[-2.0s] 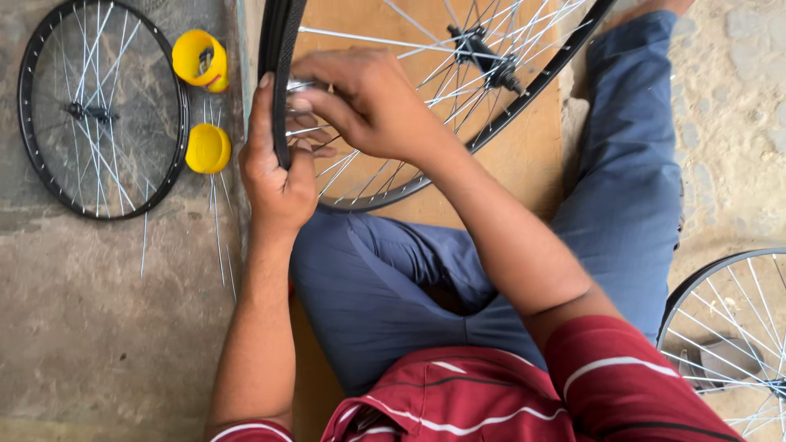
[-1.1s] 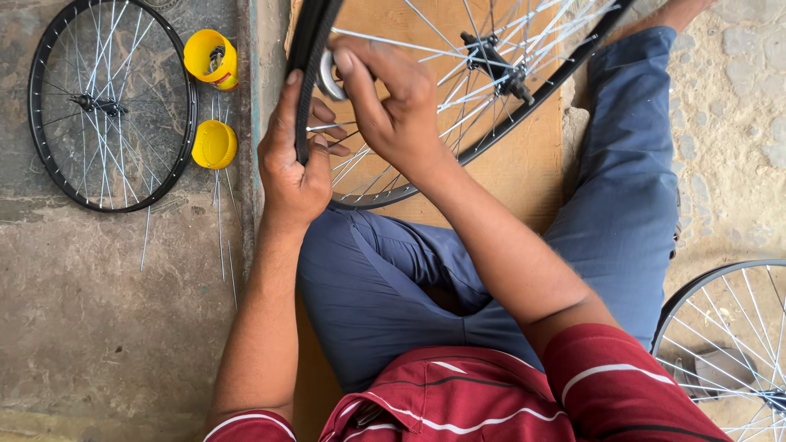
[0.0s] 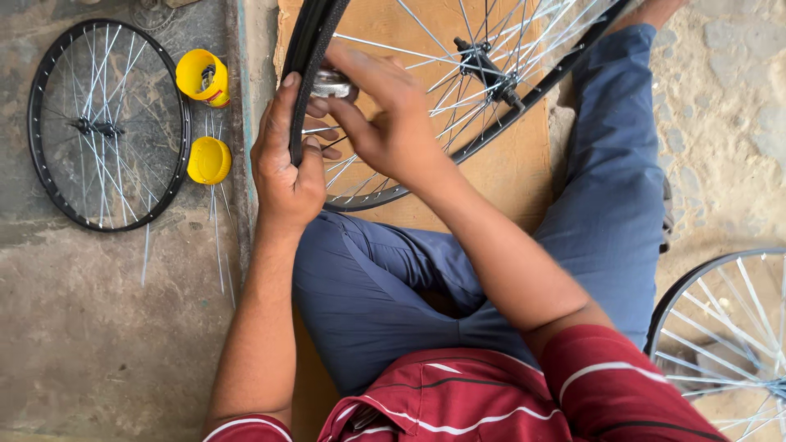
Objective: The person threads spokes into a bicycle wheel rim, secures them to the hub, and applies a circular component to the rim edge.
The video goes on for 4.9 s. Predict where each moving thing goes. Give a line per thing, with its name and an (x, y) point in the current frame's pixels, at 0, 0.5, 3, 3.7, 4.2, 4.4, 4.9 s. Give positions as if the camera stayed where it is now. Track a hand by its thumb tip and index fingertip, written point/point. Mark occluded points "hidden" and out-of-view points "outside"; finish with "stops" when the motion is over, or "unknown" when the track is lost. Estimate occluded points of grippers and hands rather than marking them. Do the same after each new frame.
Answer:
black-rimmed spoked bicycle wheel: (475, 68) (473, 63) (433, 119) (437, 98) (436, 90) (439, 92) (444, 79)
round silver spoke wrench: (332, 86) hidden hidden (267, 96) (283, 113) (282, 110) (331, 72)
left hand: (308, 140)/(293, 86) (298, 143)/(260, 92) (223, 194)/(207, 166) (280, 155)/(241, 105) (283, 162)/(249, 115) (285, 164)/(251, 119) (295, 163)/(264, 121)
right hand: (321, 96)/(318, 52) (316, 97)/(297, 84) unknown

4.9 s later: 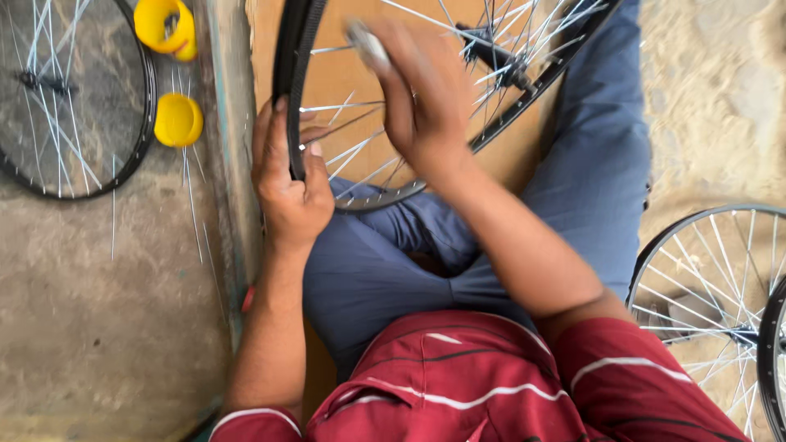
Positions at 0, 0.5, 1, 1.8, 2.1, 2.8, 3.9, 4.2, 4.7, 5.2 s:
black-rimmed spoked bicycle wheel: (485, 55) (486, 63) (503, 74) (506, 80) (509, 79) (506, 84) (496, 78) (497, 80) (492, 79) (502, 69)
round silver spoke wrench: (367, 45) (333, 101) (366, 113) (362, 100) (366, 105) (360, 102) (347, 103) (330, 113) (337, 100) (347, 95)
left hand: (310, 146)/(283, 99) (318, 149)/(307, 89) (329, 154)/(335, 95) (328, 144)/(339, 79) (326, 141)/(342, 80) (322, 136)/(324, 75) (317, 149)/(300, 86) (312, 150)/(295, 90) (314, 144)/(304, 85) (321, 140)/(310, 79)
right hand: (367, 72)/(364, 46) (341, 103)/(337, 68) (351, 124)/(349, 77) (358, 119)/(365, 73) (354, 114)/(358, 69) (348, 125)/(354, 89) (339, 138)/(325, 102) (332, 123)/(333, 97) (350, 111)/(338, 83) (343, 119)/(341, 79)

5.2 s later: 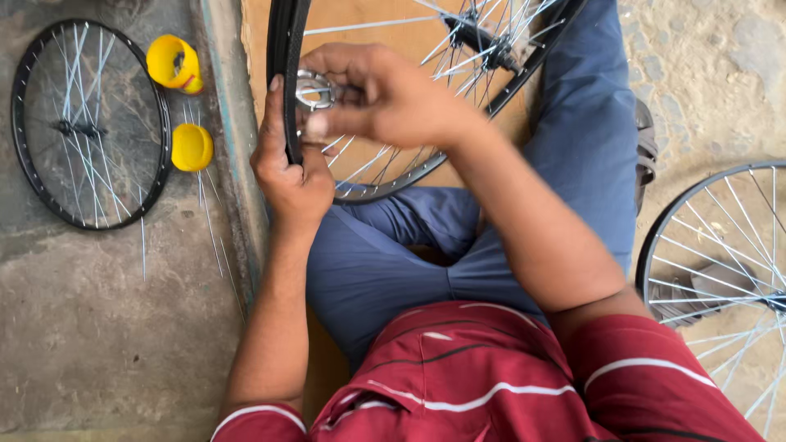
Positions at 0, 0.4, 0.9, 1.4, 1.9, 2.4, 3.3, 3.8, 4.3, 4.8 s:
black-rimmed spoked bicycle wheel: (470, 43) (485, 25) (482, 38) (491, 52) (552, 57) (529, 49) (527, 52) (485, 62) (464, 77) (470, 68)
round silver spoke wrench: (313, 91) (350, 60) (360, 74) (362, 94) (462, 133) (459, 103) (454, 39) (370, 77) (327, 80) (362, 101)
left hand: (302, 141)/(278, 81) (328, 126)/(297, 83) (340, 130)/(306, 91) (341, 144)/(314, 115) (401, 166)/(413, 138) (412, 170)/(414, 136) (411, 145)/(395, 103) (326, 137)/(305, 85) (314, 131)/(279, 87) (319, 147)/(292, 113)
right hand: (313, 115)/(304, 77) (341, 57)/(354, 38) (353, 102)/(341, 55) (349, 104)/(343, 99) (438, 127)/(432, 121) (456, 139)/(452, 135) (443, 55)/(452, 33) (368, 97)/(371, 66) (336, 84)/(338, 71) (365, 118)/(372, 94)

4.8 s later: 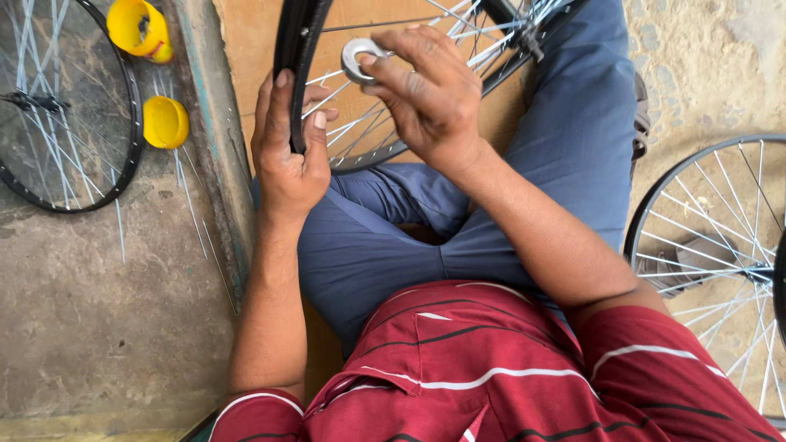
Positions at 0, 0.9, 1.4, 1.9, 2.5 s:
black-rimmed spoked bicycle wheel: (485, 25) (409, 66) (410, 74) (423, 51) (470, 0)
round silver spoke wrench: (364, 60) (283, 56) (284, 64) (288, 58) (294, 49)
left hand: (315, 114)/(284, 73) (287, 90)/(243, 37) (251, 111)/(245, 50) (255, 115)/(243, 46) (271, 116)/(262, 49)
right hand: (366, 81)/(375, 52) (310, 72)/(310, 63) (290, 72)/(310, 71) unknown

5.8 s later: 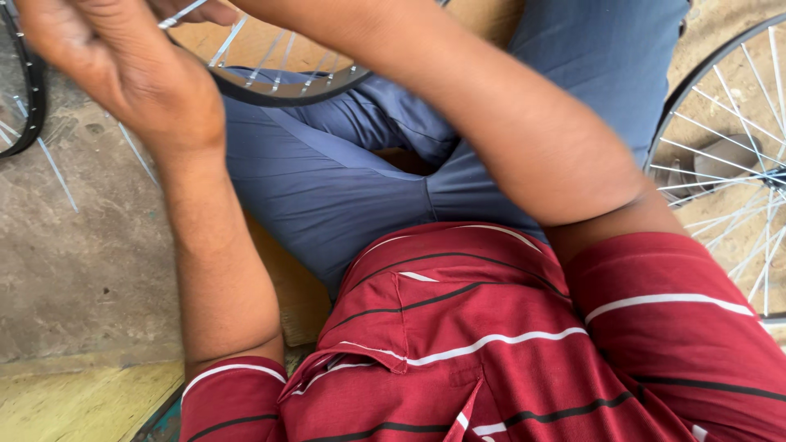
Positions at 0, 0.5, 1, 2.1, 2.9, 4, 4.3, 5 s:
black-rimmed spoked bicycle wheel: (313, 25) outside outside outside outside outside outside outside
left hand: outside (199, 28)/outside (181, 22)/outside (173, 44)/outside (188, 48)/outside (204, 53)/outside (203, 54)/outside (187, 58)/outside

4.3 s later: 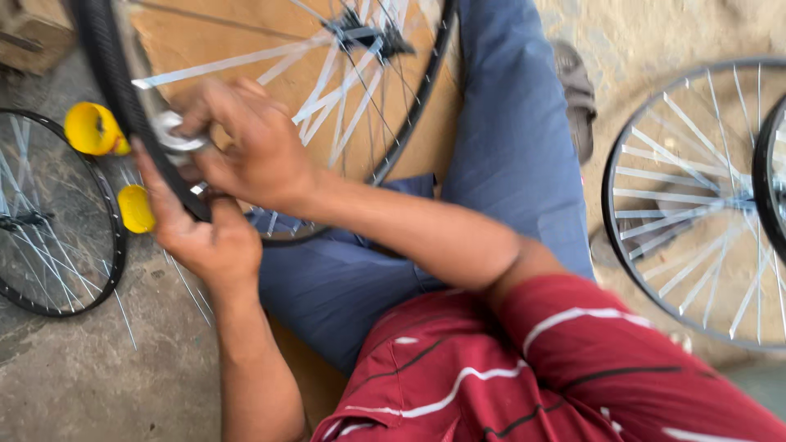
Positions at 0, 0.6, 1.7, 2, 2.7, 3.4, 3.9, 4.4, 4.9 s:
black-rimmed spoked bicycle wheel: (354, 39) (340, 53) (323, 83) (319, 100) (322, 101) (360, 88) (366, 74) (359, 65) (380, 75)
round silver spoke wrench: (181, 133) (153, 148) (171, 161) (167, 182) (167, 194) (200, 252) (194, 268) (189, 283) (215, 304)
left hand: (210, 195)/(139, 158) (202, 198)/(118, 171) (194, 222)/(133, 169) (326, 172)/(343, 157) (364, 144)/(366, 139) (371, 87)/(373, 81) unknown
right hand: (182, 152)/(176, 120) (148, 152)/(140, 140) (183, 168)/(143, 110) (187, 179)/(137, 133) (198, 198)/(142, 147) (211, 262)/(208, 221) (205, 258)/(193, 231) (188, 285)/(164, 244) (243, 311)/(199, 272)

